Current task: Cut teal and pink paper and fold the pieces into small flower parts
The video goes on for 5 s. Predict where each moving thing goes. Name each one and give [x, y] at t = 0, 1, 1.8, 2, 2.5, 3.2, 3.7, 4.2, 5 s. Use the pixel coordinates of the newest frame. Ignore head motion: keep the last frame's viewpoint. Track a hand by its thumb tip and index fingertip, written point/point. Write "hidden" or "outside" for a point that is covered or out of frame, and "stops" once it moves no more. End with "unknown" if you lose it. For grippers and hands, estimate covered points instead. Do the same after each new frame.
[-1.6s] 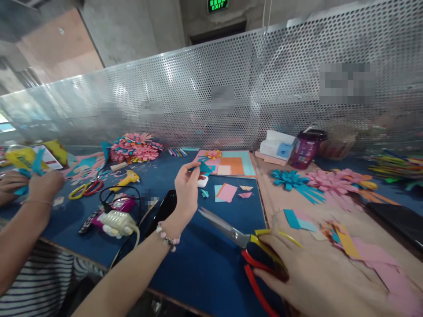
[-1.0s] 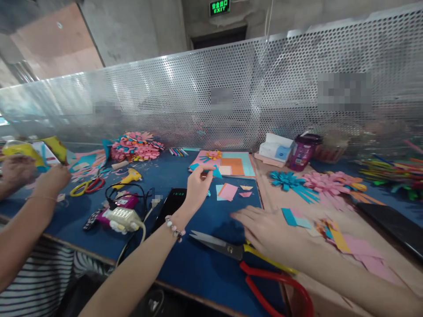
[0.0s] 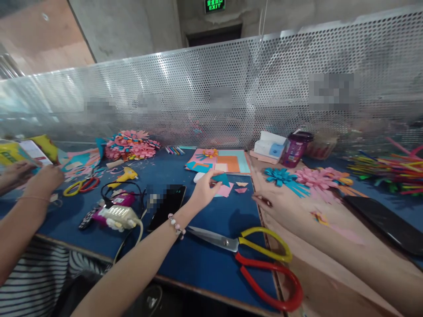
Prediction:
left hand: [222, 184]/[224, 173] [226, 186]/[224, 173] [224, 182]/[225, 182] [223, 181]/[224, 183] [228, 183]/[224, 178] [227, 183]/[227, 177] stops
right hand: [258, 196]/[252, 198] [233, 181]/[231, 184] [232, 187]/[225, 182] [230, 185]/[225, 183] [232, 182]/[233, 184] [232, 182]/[232, 181] [232, 183]/[233, 182] [232, 183]/[232, 179] [232, 183]/[231, 179]

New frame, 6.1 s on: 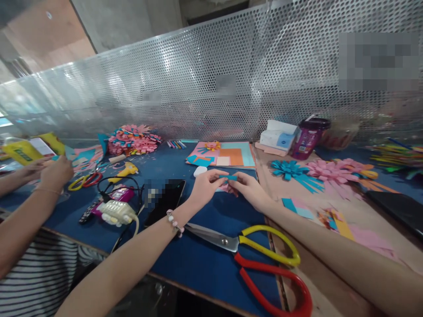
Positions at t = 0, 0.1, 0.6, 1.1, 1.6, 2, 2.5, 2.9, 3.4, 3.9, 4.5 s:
left hand: [227, 179]/[229, 174] [227, 180]/[229, 175] [226, 179]/[229, 174] [229, 178]/[226, 181] [227, 178]/[221, 185] [228, 180]/[222, 186] [225, 172]/[224, 177] [224, 179]/[224, 171] [223, 178]/[224, 172] [223, 175]/[224, 170] [227, 178]/[226, 176]

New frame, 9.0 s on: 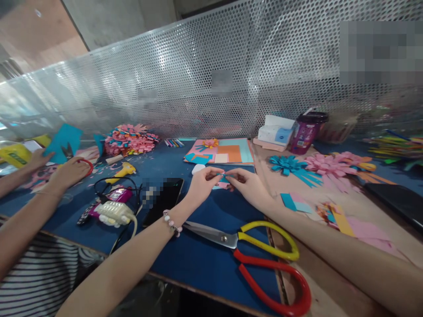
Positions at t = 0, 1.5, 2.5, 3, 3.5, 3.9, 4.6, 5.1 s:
left hand: [223, 176]/[224, 172] [223, 176]/[225, 173] [222, 175]/[224, 173] [221, 177]/[222, 175] [225, 178]/[226, 180] [223, 175]/[223, 175] [223, 176]/[224, 177] [224, 178]/[224, 179]
right hand: [228, 178]/[226, 175] [230, 175]/[228, 174] [230, 175]/[229, 174] [231, 175]/[230, 178] [231, 175]/[230, 177] [228, 177]/[231, 184] [229, 176]/[231, 184] [231, 173]/[231, 179]

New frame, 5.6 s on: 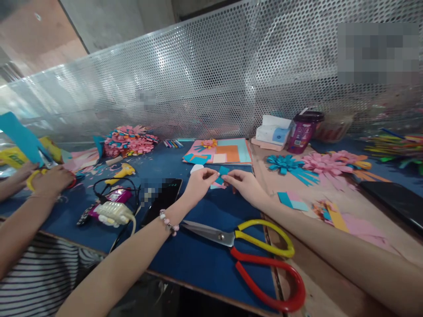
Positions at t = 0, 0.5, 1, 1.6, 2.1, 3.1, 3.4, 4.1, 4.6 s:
right hand: [224, 175]/[225, 182] [225, 176]/[226, 185] [222, 181]/[225, 190] [220, 186]/[223, 192] [219, 189]/[221, 193] [220, 185]/[223, 182] [223, 190]/[221, 178] [226, 177]/[223, 174] [227, 175]/[222, 177]

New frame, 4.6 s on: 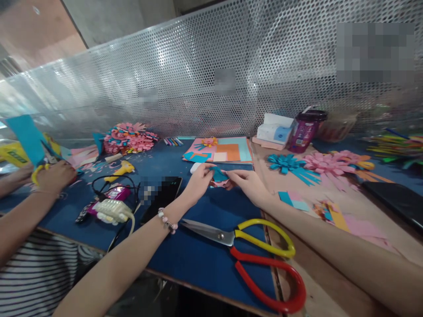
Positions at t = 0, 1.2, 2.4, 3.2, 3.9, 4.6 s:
left hand: [215, 171]/[217, 167] [222, 178]/[222, 173] [223, 180]/[226, 175] [222, 180]/[219, 163] [225, 180]/[223, 171] [224, 180]/[222, 169]
right hand: [228, 174]/[222, 175] [227, 174]/[225, 177] [226, 174]/[230, 188] [229, 179]/[230, 186] [226, 177]/[230, 185] [227, 177]/[227, 177]

